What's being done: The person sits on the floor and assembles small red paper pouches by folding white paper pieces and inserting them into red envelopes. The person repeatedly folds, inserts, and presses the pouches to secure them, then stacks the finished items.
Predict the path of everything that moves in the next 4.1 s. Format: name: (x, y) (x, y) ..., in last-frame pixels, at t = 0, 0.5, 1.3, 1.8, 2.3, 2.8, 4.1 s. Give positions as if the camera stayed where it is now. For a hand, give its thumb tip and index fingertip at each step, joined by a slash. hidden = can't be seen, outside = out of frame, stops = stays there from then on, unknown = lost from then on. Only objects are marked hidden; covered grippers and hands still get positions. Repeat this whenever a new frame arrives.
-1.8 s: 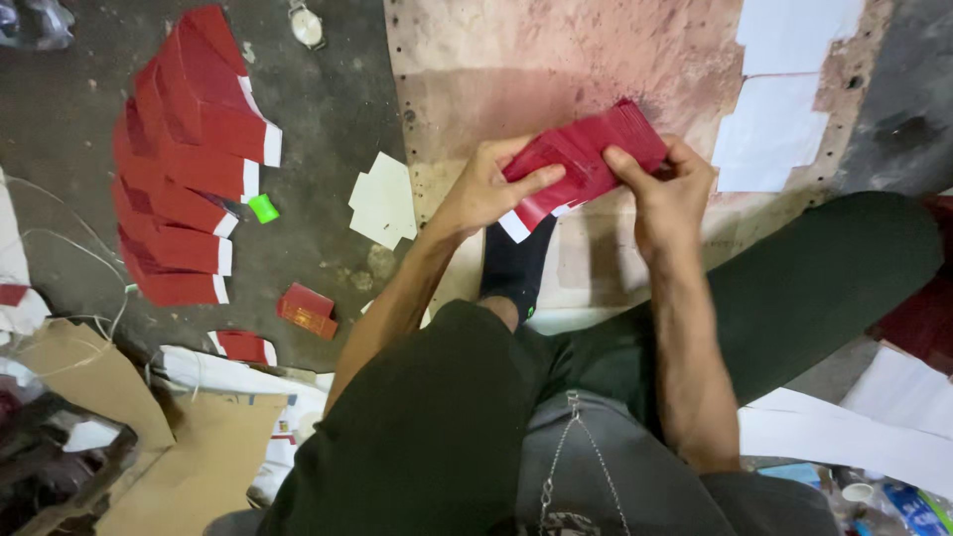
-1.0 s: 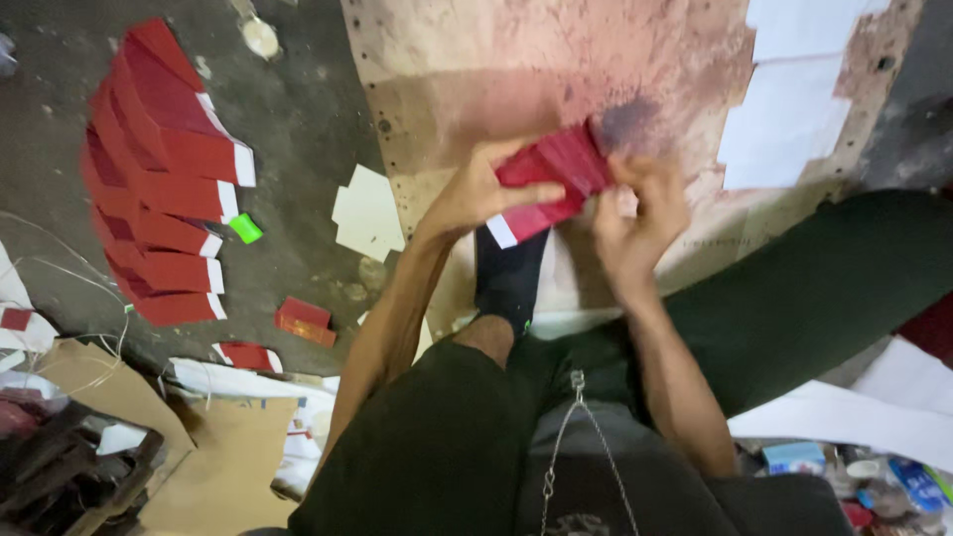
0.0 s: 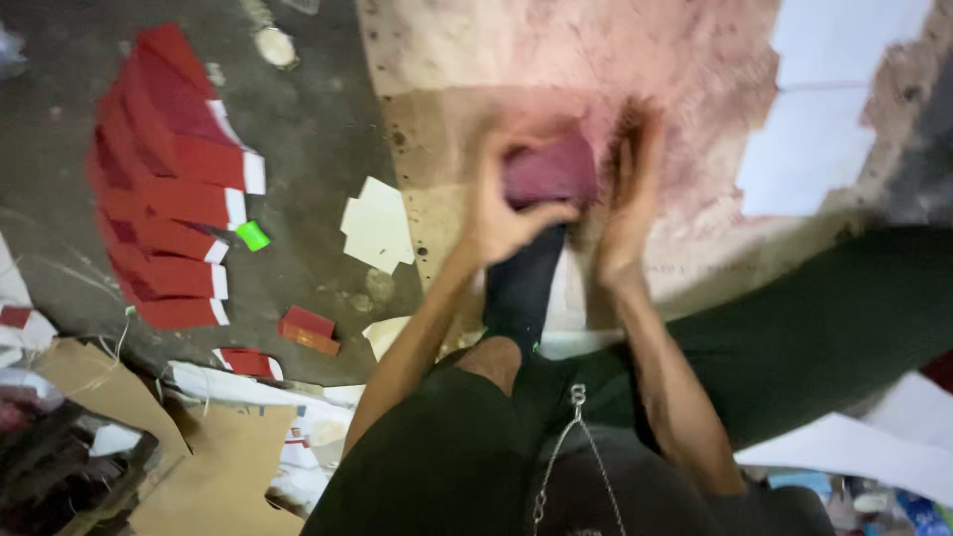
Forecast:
left hand: (571, 193)/(520, 100) (541, 166)/(528, 130) (517, 185)/(517, 159) (538, 196)/(509, 138) (549, 192)/(531, 154) (536, 178)/(525, 143) (535, 172)/(524, 149)
right hand: (587, 187)/(601, 111) (571, 181)/(620, 103) (493, 297)/(502, 184) (530, 253)/(572, 145) (541, 263)/(621, 167) (549, 215)/(596, 159) (558, 208)/(560, 178)

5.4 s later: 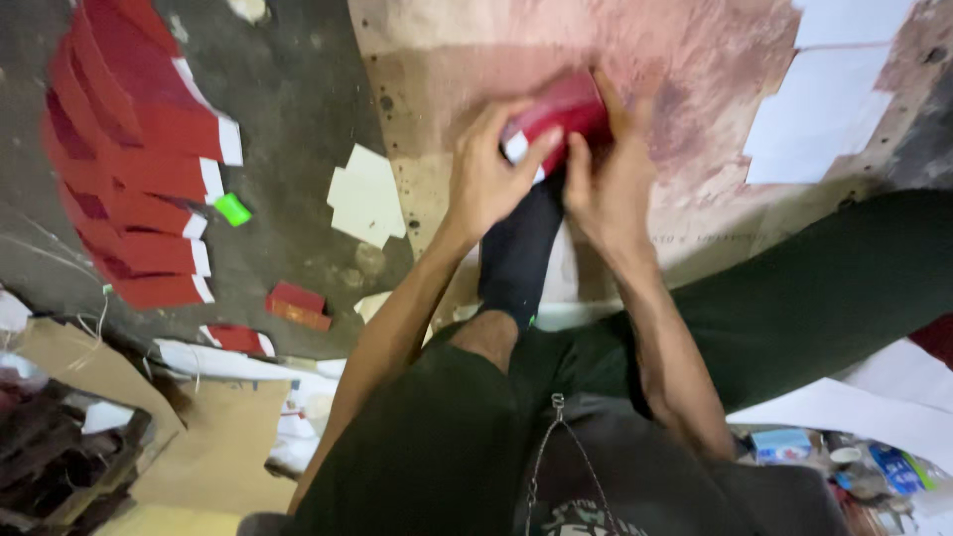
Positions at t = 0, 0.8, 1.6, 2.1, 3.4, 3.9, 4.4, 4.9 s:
bundle of flat red paper pouches: (560, 122) (552, 147) (551, 157) (598, 147) outside outside outside outside
long white paper strip: (849, 408) (849, 408) (849, 408) (849, 408) (849, 408) (849, 408) (813, 377) (863, 465)
left hand: (547, 141)/(527, 110) (536, 127)/(535, 104) (545, 147)/(534, 94) (549, 173)/(587, 131) (499, 137)/(508, 87) (487, 151)/(482, 100) (479, 113)/(461, 61) (541, 210)/(521, 170)
right hand: (570, 158)/(643, 99) (540, 190)/(593, 116) (567, 162)/(644, 102) (589, 180)/(657, 105) outside outside (817, 382)/(829, 407) (920, 467)/(924, 478)

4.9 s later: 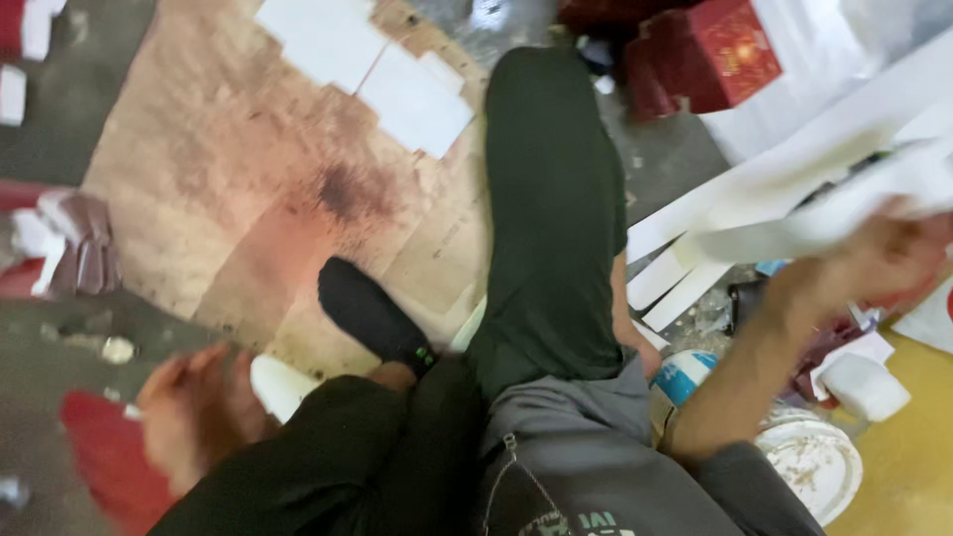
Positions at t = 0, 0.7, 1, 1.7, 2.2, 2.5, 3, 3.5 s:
bundle of flat red paper pouches: (733, 52) (733, 52) (733, 52) (728, 70) (713, 94) (728, 75) (759, 80) (615, 170)
long white paper strip: (849, 208) (344, 245) (259, 186) (248, 171) stops
thick stack of red paper pouches: (661, 69) (661, 69) (661, 69) (661, 69) (688, 67) (704, 51) (726, 65) (601, 212)
left hand: (232, 350)/(211, 344) (273, 209)/(270, 204) (242, 200)/(235, 198) (711, 115)/(656, 81) (695, 65)/(672, 70) (714, 66)/(671, 71) (773, 70)/(718, 48) (583, 269)/(555, 170)
right hand: (843, 178)/(861, 181) (405, 266)/(396, 230) (677, 117)/(687, 90) (730, 83)/(708, 56) (726, 110)/(717, 68) (733, 102)/(733, 47) (739, 97)/(723, 61) (558, 159)/(545, 78)

